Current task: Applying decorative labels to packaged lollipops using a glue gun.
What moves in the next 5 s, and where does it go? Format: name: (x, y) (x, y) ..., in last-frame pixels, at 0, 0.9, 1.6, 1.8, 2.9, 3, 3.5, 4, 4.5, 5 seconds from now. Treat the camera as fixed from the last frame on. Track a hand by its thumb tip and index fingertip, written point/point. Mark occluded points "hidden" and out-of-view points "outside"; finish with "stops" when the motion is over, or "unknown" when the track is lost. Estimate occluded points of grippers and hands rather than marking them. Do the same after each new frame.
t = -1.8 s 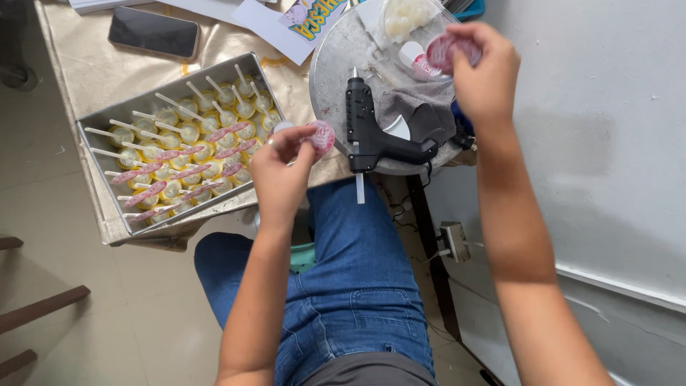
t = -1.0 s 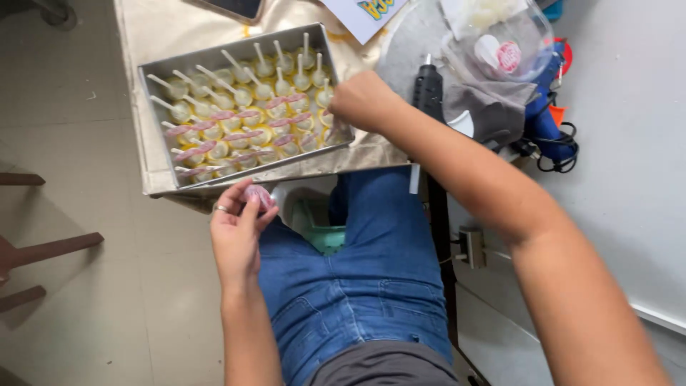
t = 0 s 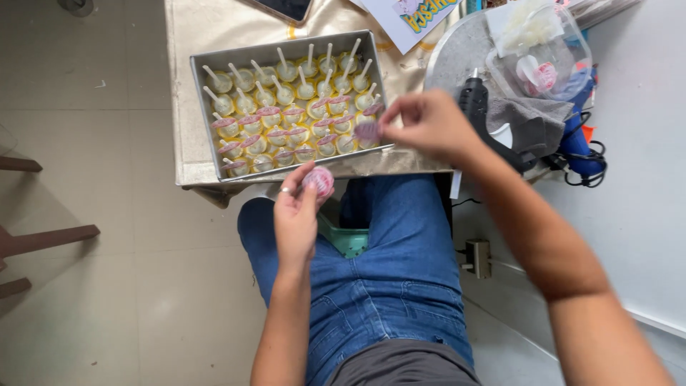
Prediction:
black hot glue gun: (477, 116) (477, 116) (477, 116) (477, 116) (477, 116) (477, 116) (477, 116) (489, 128) (523, 118) (499, 129)
small stack of round pink labels: (317, 183) (378, 202) (389, 201) (403, 189) (404, 137) (407, 132) (399, 111) (392, 113) (371, 98) (423, 102)
round pink label with white back: (368, 131) (384, 203) (396, 200) (408, 189) (454, 128) (457, 121) (441, 90) (431, 93) (413, 76) (463, 85)
left hand: (311, 182)/(312, 164) (371, 188)/(380, 174) (384, 173)/(392, 202) (390, 162)/(404, 183) (437, 126)/(432, 124) (441, 122)/(435, 121) (428, 96)/(423, 94) (420, 100)/(414, 100) (399, 82)/(394, 82) (452, 92)/(447, 89)
right hand: (384, 133)/(385, 129) (385, 216)/(388, 200) (403, 203)/(404, 187) (406, 195)/(411, 179) (467, 119)/(460, 108) (469, 112)/(464, 99) (513, 166)/(513, 124) (508, 171)/(513, 130) (505, 150)/(521, 132) (486, 164)/(488, 145)

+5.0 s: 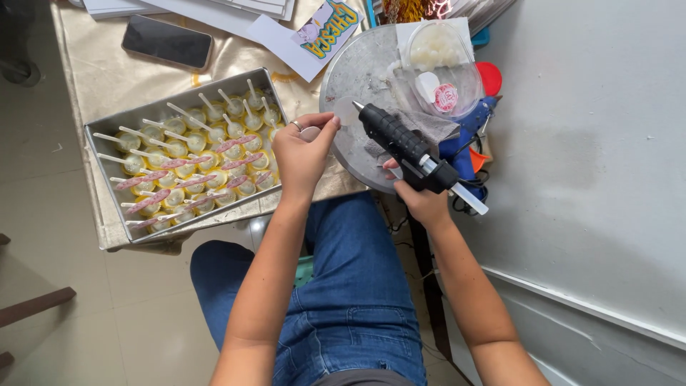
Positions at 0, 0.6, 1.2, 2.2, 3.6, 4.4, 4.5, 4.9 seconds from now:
black hot glue gun: (400, 145) (394, 147) (391, 152) (377, 150) (369, 182) stops
small stack of round pink labels: (309, 134) (311, 135) (305, 131) (245, 182) (268, 223) (289, 229) (286, 227) (244, 252)
round pink label with white back: (345, 110) (347, 111) (341, 107) (287, 149) (314, 195) (305, 185) (301, 187) (282, 208)
left hand: (334, 120)/(332, 116) (336, 122)/(336, 118) (329, 116)/(329, 113) (275, 162)/(272, 156) (296, 206)/(296, 199) (313, 215)/(306, 206) (310, 216)/(303, 208) (281, 225)/(268, 227)
right hand: (397, 180)/(393, 162) (391, 179)/(387, 167) (390, 184)/(387, 177) (397, 188)/(408, 136) (347, 193)/(341, 184) (322, 190)/(323, 192) (317, 194)/(317, 196) (306, 203)/(299, 188)

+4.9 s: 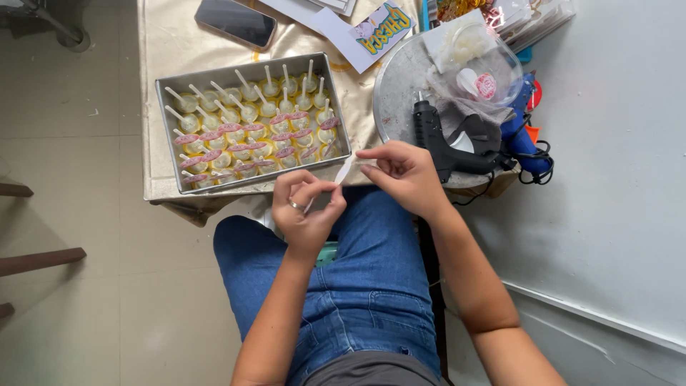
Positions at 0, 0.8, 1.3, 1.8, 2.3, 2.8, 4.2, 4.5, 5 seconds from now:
round pink label with white back: (344, 170) (348, 103) (338, 108) (337, 118) (332, 115) (334, 116) (327, 111) stops
left hand: (339, 187)/(331, 184) (307, 118)/(308, 110) (290, 92)/(296, 86) (276, 91)/(282, 83) (297, 100)/(303, 94) (327, 106)/(330, 106) (321, 102)/(324, 103) stops
right hand: (365, 170)/(361, 156) (361, 101)/(364, 98) (349, 106)/(350, 102) (351, 115)/(346, 112) (349, 114)/(343, 110) (342, 110)/(336, 110) (336, 111)/(335, 109) stops

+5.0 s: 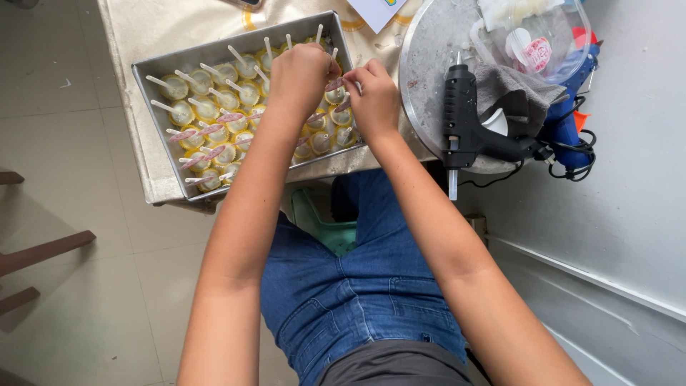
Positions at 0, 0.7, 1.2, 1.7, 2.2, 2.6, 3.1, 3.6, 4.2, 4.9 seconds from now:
black hot glue gun: (463, 119) (463, 119) (463, 119) (463, 119) (463, 119) (463, 119) (463, 119) (463, 119) (463, 119) (511, 100)
small stack of round pink labels: hidden (208, 120) (235, 260) (311, 237) (371, 226) (381, 192) (395, 142) (407, 144) (379, 104) (372, 88)
round pink label with white back: hidden hidden hidden hidden (399, 225) (442, 173) (445, 144) (456, 122) (422, 84) (418, 68)
left hand: (327, 74)/(333, 74) (232, 91)/(239, 80) (246, 237)/(256, 230) (321, 226)/(322, 202) (393, 216)/(388, 187) (420, 184)/(417, 169) (428, 137)/(423, 135) (445, 133)/(443, 127) (406, 89)/(403, 78) (405, 75)/(400, 69)
right hand: (345, 80)/(348, 78) (362, 68)/(362, 69) (344, 241)/(341, 250) (454, 230)/(451, 217) (405, 226)/(407, 210) (458, 173)/(459, 165) (459, 144)/(460, 123) (463, 130)/(466, 124) (506, 155)/(496, 112) (498, 143)/(513, 114)

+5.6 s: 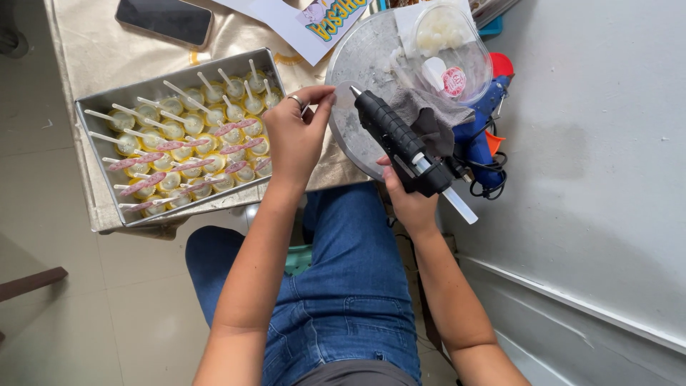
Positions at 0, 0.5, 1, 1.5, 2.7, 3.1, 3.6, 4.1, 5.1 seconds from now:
black hot glue gun: (398, 140) (395, 141) (393, 143) (388, 148) (379, 135) stops
small stack of round pink labels: (304, 110) (307, 109) (305, 108) (295, 101) (238, 169) (224, 185) (226, 200) (255, 220) (163, 237)
round pink label with white back: (346, 94) (349, 96) (348, 94) (342, 84) (299, 153) (280, 171) (290, 191) (281, 173) (184, 202)
left hand: (329, 97)/(330, 89) (335, 99)/(334, 91) (333, 97)/(334, 91) (324, 87)/(325, 81) (277, 155)/(281, 147) (261, 171)/(265, 164) (265, 192)/(270, 182) (286, 205)/(281, 196) (182, 214)/(177, 213)
right hand: (387, 167)/(385, 160) (385, 166)/(382, 163) (383, 168)/(383, 164) (379, 174)/(383, 170) (353, 191)/(313, 156) (384, 168)/(318, 140) (315, 187)/(313, 186) (302, 174)/(303, 179) (194, 199)/(194, 192)

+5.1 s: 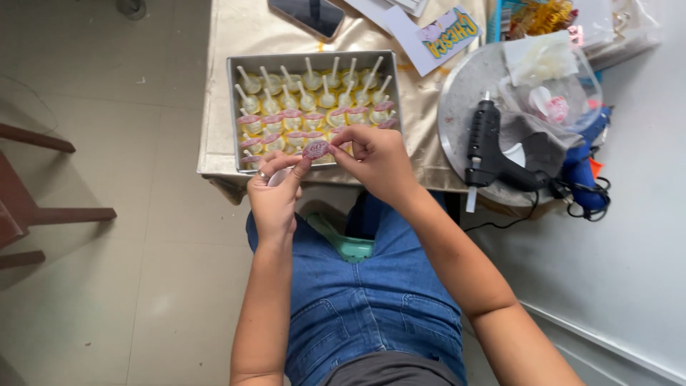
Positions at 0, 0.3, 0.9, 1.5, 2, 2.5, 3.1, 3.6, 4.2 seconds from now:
small stack of round pink labels: (279, 177) (210, 134) (223, 93) hidden hidden hidden hidden hidden (221, 114)
round pink label with white back: (316, 149) (282, 110) (249, 96) (247, 90) (254, 85) (283, 90) (287, 93) (284, 88) (279, 75)
left hand: (302, 161)/(296, 159) (232, 122)/(226, 105) (231, 90)/(230, 85) (235, 92)/(232, 87) (248, 76)/(246, 75) (247, 73)/(245, 73) (249, 69)/(247, 70) (249, 66)/(247, 67) (251, 91)/(247, 80)
right hand: (332, 147)/(335, 140) (284, 109)/(289, 104) (261, 98)/(262, 93) (262, 98)/(263, 92) (269, 97)/(266, 96) (308, 81)/(303, 71) (300, 90)/(305, 90) (300, 85)/(303, 86) (301, 85)/(301, 84)

